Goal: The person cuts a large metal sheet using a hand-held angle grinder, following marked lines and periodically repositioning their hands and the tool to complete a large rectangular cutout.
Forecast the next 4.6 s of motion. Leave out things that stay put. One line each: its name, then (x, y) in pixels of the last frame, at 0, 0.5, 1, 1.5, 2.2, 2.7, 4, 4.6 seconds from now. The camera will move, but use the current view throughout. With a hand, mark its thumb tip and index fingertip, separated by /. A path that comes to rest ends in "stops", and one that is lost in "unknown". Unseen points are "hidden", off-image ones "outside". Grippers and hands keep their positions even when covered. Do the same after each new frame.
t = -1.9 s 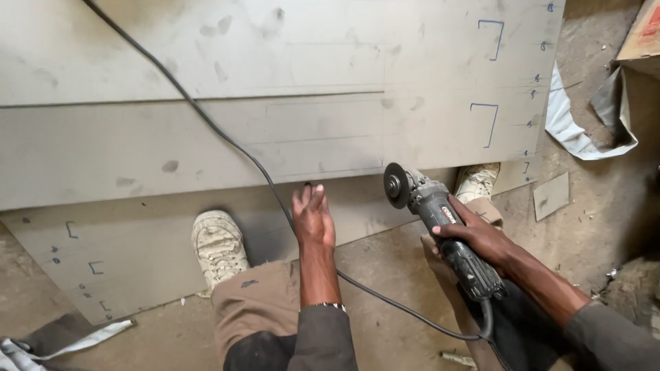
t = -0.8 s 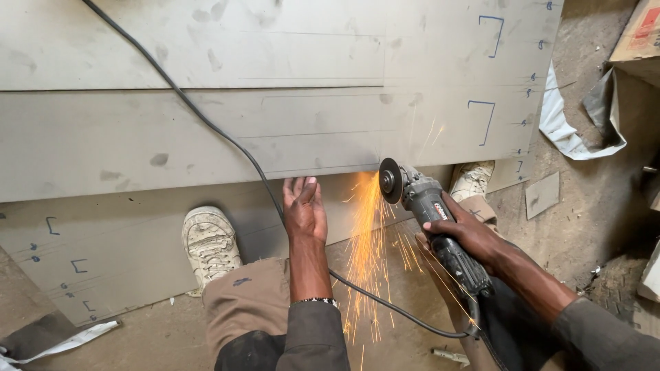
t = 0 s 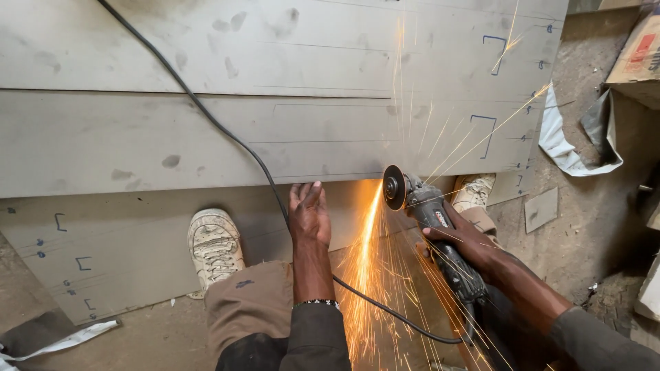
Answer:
corded angle grinder: (434, 225) (436, 218) (433, 222) (434, 214) (433, 209) (433, 207) (431, 197) (432, 198)
right hand: (417, 237)/(438, 201) (415, 227)/(434, 191) (399, 232)/(423, 198) (410, 221)/(436, 190) (412, 218)/(432, 185) (403, 221)/(430, 187) (450, 223)/(423, 199) (400, 211)/(428, 178)

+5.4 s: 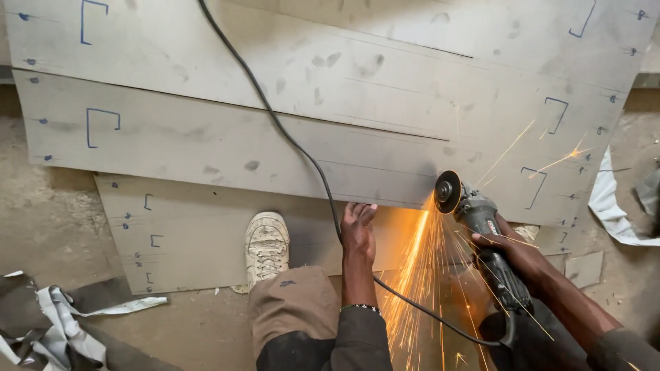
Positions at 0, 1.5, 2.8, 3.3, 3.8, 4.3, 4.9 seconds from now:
corded angle grinder: (483, 229) (487, 218) (487, 217) (491, 207) (494, 200) (494, 195) (491, 205)
right hand: (473, 237)/(474, 219) (473, 231)/(492, 205) (467, 226)/(487, 198) (475, 216)/(494, 192) (476, 208)/(495, 184) (480, 201)/(492, 176) (470, 210)/(489, 186)

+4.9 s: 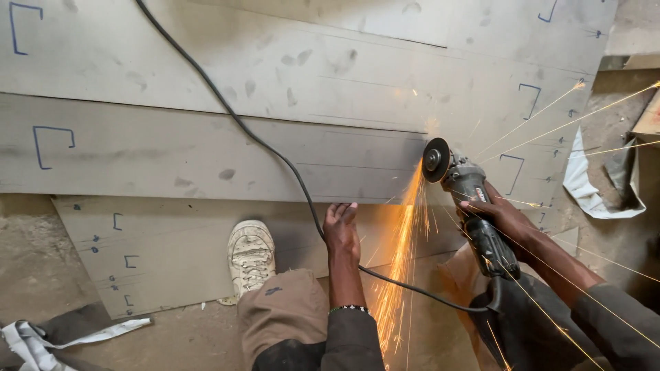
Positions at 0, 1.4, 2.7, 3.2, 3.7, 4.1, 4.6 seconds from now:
corded angle grinder: (471, 198) (467, 197) (472, 189) (478, 193) (493, 213) (500, 228) (482, 238)
long gray metal strip: (223, 156) (223, 155) (222, 154) (206, 183) stops
large marked metal sheet: (385, 82) (385, 82) (385, 82) (385, 82) (381, 83) (380, 120) (377, 133)
left hand: (356, 203)/(340, 200) (355, 202)/(341, 199) (356, 203)/(341, 198) (341, 210)/(320, 215) (349, 109)/(343, 117) (354, 147)/(348, 157) (353, 175)/(343, 182)
right hand: (452, 205)/(468, 177) (454, 206)/(461, 180) (460, 198)/(468, 172) (469, 200)/(478, 173) (495, 219)/(503, 192) (500, 235)/(504, 204) (483, 245)/(499, 219)

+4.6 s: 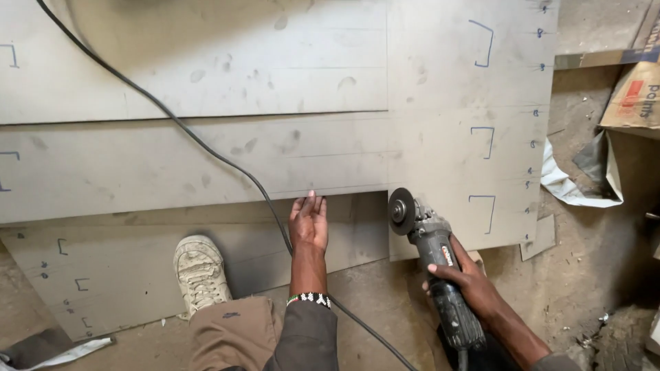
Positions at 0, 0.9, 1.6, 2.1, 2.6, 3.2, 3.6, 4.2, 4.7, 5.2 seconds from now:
corded angle grinder: (436, 257) (434, 251) (437, 246) (434, 247) (433, 242) (435, 236) (432, 235) (437, 228) (429, 232) (428, 226)
left hand: (312, 196)/(303, 203) (472, 358)/(439, 304) (504, 358)/(465, 303) (500, 358)/(463, 305) (495, 351)/(459, 298) (498, 348)/(461, 295) (494, 349)/(469, 291) (500, 345)/(463, 291) (495, 342)/(460, 295) (491, 340)/(458, 292)
right hand: (434, 266)/(455, 234) (426, 260)/(437, 227) (428, 254)/(431, 223) (424, 255)/(428, 220) (423, 252)/(426, 218) (425, 245)/(429, 211) (423, 243)/(429, 207) (426, 235)/(431, 198) (420, 242)/(424, 209) (421, 234)/(425, 207)

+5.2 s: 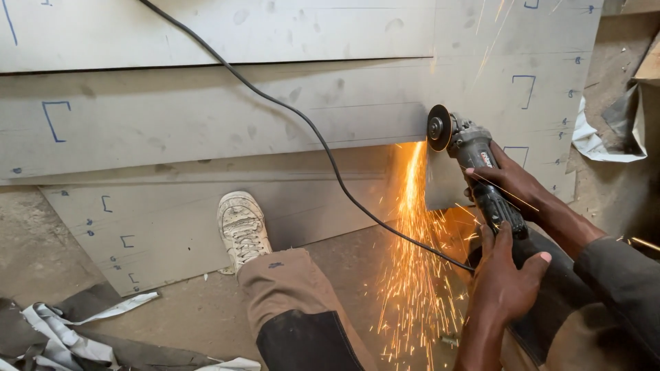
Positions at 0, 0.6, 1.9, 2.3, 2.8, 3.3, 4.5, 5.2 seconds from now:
corded angle grinder: (476, 162) (480, 159) (477, 150) (476, 153) (481, 147) (481, 140) (495, 163) (500, 143)
left hand: (543, 252)/(503, 221) (548, 253)/(505, 221) (545, 246)/(504, 217) (541, 246)/(503, 217) (549, 245)/(507, 214) (547, 236)/(507, 207) (535, 238)/(468, 191) (546, 214)/(478, 168)
right hand: (467, 171)/(469, 148) (469, 167)/(472, 137) (467, 158)/(470, 134) (466, 162)/(469, 136) (472, 156)/(490, 123) (471, 149)/(473, 130) (488, 175)/(499, 145) (484, 153)/(498, 129)

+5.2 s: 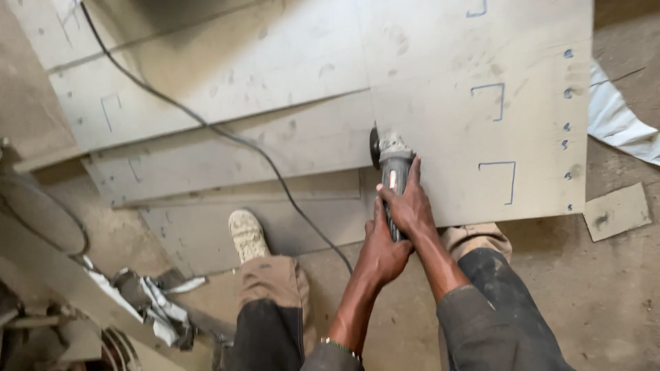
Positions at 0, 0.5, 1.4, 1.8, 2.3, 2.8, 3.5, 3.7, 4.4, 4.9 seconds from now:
corded angle grinder: (395, 175) (390, 165) (385, 161) (385, 158) (384, 155) (385, 150) (383, 147) (381, 149) (376, 141) (376, 142)
left hand: (412, 248)/(375, 200) (407, 237)/(372, 190) (394, 237)/(368, 186) (394, 234)/(368, 185) (391, 231)/(367, 182) (394, 226)/(369, 180) (394, 227)/(369, 177) (395, 229)/(367, 179) (389, 223)/(361, 174) (389, 222)/(361, 174)
right hand: (379, 186)/(419, 157) (374, 179)/(416, 144) (373, 174)/(413, 141) (372, 170)/(412, 139) (369, 168)/(411, 136) (373, 164)/(413, 131) (373, 161)/(411, 127) (366, 163)/(408, 127) (362, 156)/(404, 116) (361, 157)/(402, 118)

